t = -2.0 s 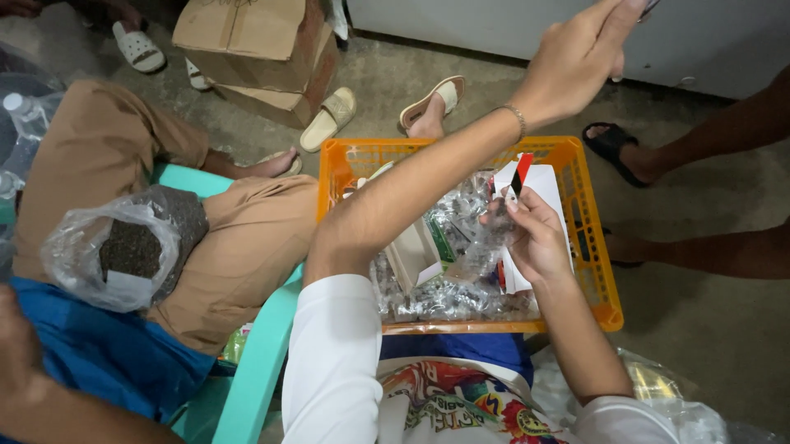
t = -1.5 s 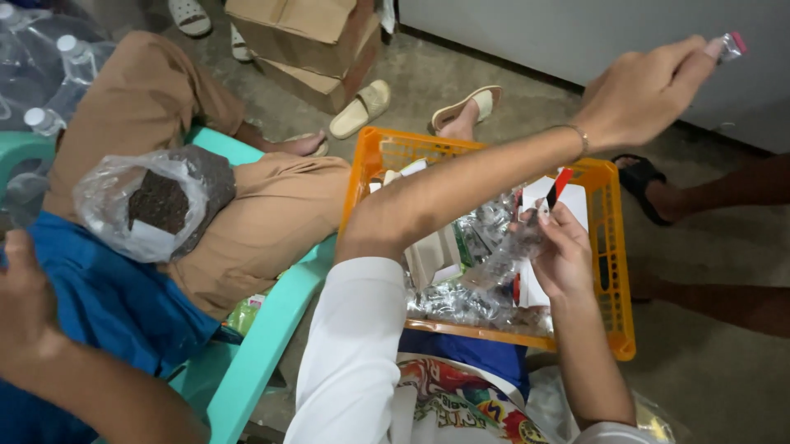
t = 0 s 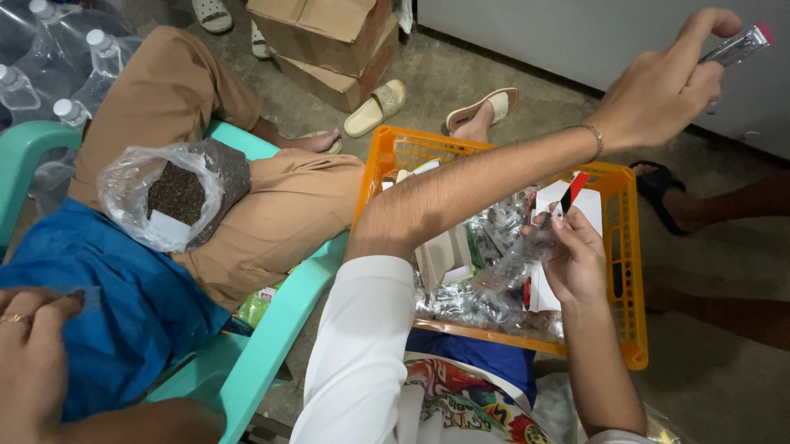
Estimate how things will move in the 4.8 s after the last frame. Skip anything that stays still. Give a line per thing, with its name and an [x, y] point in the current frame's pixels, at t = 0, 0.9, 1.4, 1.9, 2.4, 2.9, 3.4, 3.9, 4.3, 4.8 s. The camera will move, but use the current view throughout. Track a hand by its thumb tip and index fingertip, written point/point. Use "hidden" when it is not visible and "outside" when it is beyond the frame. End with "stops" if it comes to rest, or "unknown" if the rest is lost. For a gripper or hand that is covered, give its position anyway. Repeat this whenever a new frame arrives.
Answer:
metal stapler with pink tip: [736, 48] [750, 39] hidden hidden hidden hidden hidden hidden outside outside
red, black and white card strip with clear sachets: [543, 233] [550, 226] [555, 233] [511, 250] [498, 255] [491, 251] [492, 251] [505, 249] stops
left hand: [705, 75]/[735, 34] [751, 41]/[763, 32] outside unknown
right hand: [553, 221]/[552, 212] [551, 224]/[549, 216] [547, 224]/[545, 215] [498, 254]/[497, 248] [480, 257]/[490, 255] [469, 259]/[493, 260] [472, 260]/[485, 232] [511, 234]/[517, 206] [742, 141]/[740, 134] outside

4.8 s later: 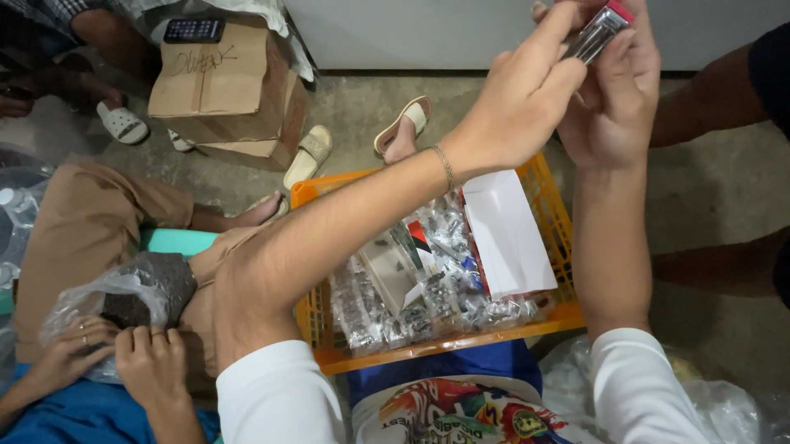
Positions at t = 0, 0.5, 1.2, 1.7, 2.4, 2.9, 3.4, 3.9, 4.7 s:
metal stapler with pink tip: [597, 36] [598, 52] [601, 98] [572, 129] [546, 151] [507, 166] [511, 169] [526, 136] [559, 107]
left hand: [572, 65]/[593, 45] [567, 87]/[602, 44] [583, 106]/[607, 63] [559, 126]/[574, 109] [508, 189]/[515, 143] [498, 146]/[524, 124] [484, 137]/[531, 101] [496, 126]/[531, 93] [492, 144]/[531, 118]
right hand: [624, 36]/outside [633, 42]/[602, 22] [594, 136]/[609, 75] [598, 155]/[591, 98] [559, 193]/[565, 164] [569, 103]/[528, 77] [576, 103]/[536, 74] [571, 102]/[537, 73] [618, 82]/[596, 45]

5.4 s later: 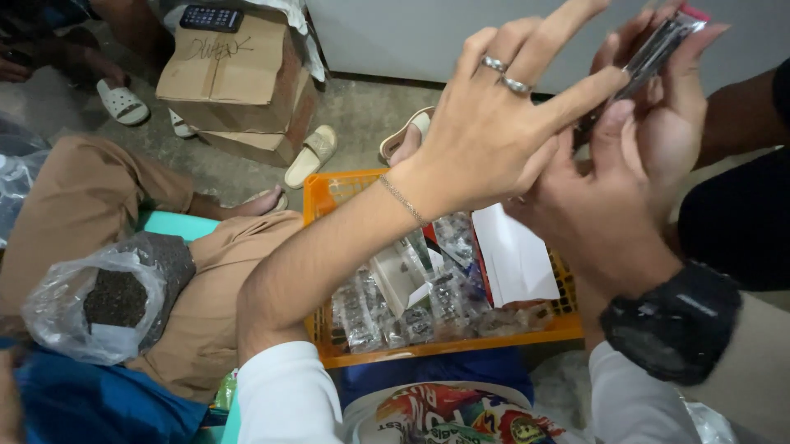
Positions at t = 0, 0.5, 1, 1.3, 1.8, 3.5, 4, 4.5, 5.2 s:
red, black and white card strip with clear sachets: [437, 263] [437, 263] [437, 263] [425, 261] [385, 234] [441, 249] [458, 259] [481, 230] [463, 188]
open green and white carton: [402, 274] [402, 274] [402, 274] [402, 274] [402, 274] [414, 233] [417, 245] [413, 255] [386, 241]
left hand: [574, 104]/[623, 76] [462, 192]/[469, 139] [367, 236]/[364, 210] [397, 258]/[398, 242] [387, 240]/[387, 242] [404, 312]/[404, 294] [410, 324]/[409, 324] [384, 237]/[388, 232] [372, 210]/[372, 211]
right hand: [698, 45]/[671, 13] [576, 184]/[583, 181] [482, 245]/[478, 231] [437, 266]/[444, 265] [416, 232]/[413, 232] [454, 249]/[453, 252] [470, 252]/[471, 264] [504, 208]/[505, 221] [481, 181]/[479, 197]

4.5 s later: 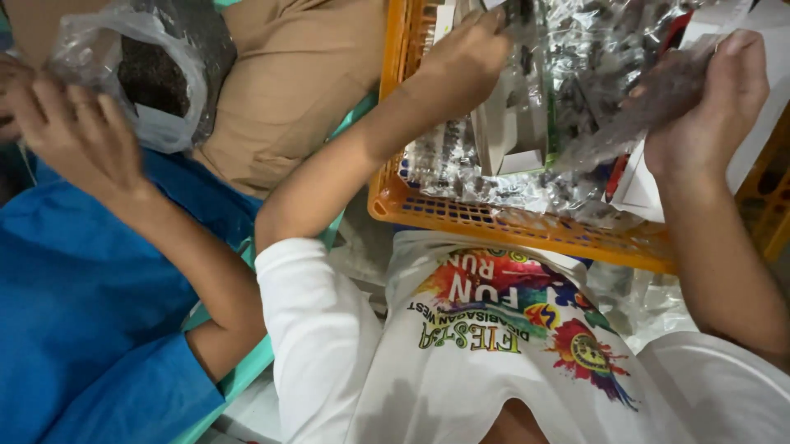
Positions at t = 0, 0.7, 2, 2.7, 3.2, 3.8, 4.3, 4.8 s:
red, black and white card strip with clear sachets: [676, 76] outside [469, 33] [446, 27] [435, 80] [433, 83] [436, 85] [442, 85]
open green and white carton: [516, 92] [495, 69] [496, 46] stops
left hand: [485, 57]/[492, 51] [491, 7]/[491, 9] [459, 89]/[473, 74] [476, 104]/[484, 95] [462, 125]/[454, 120] [459, 114]/[450, 116] [461, 117]/[451, 120] [462, 118]/[456, 123]
right hand: [730, 40]/[710, 64] outside/[686, 7] [534, 81]/[518, 98] [498, 101]/[500, 101] [485, 135]/[480, 122] [501, 115]/[492, 109] [481, 131]/[481, 124] [486, 125]/[486, 121]

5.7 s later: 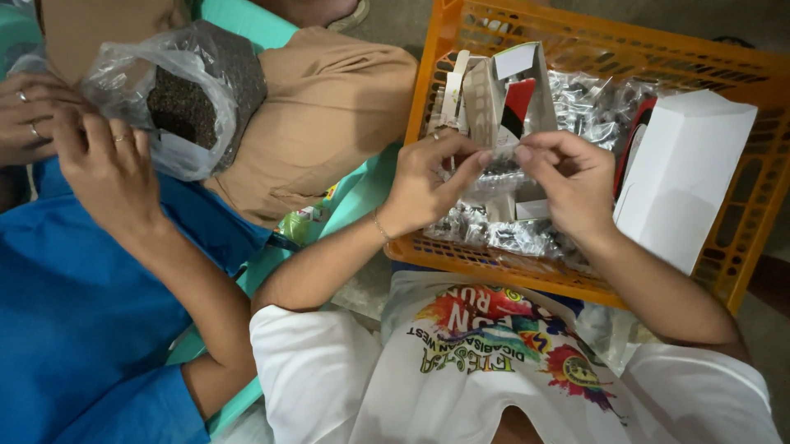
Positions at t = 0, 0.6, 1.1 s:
right hand: [517, 149]/[521, 140] [511, 156]/[514, 148] [514, 168]/[511, 160]

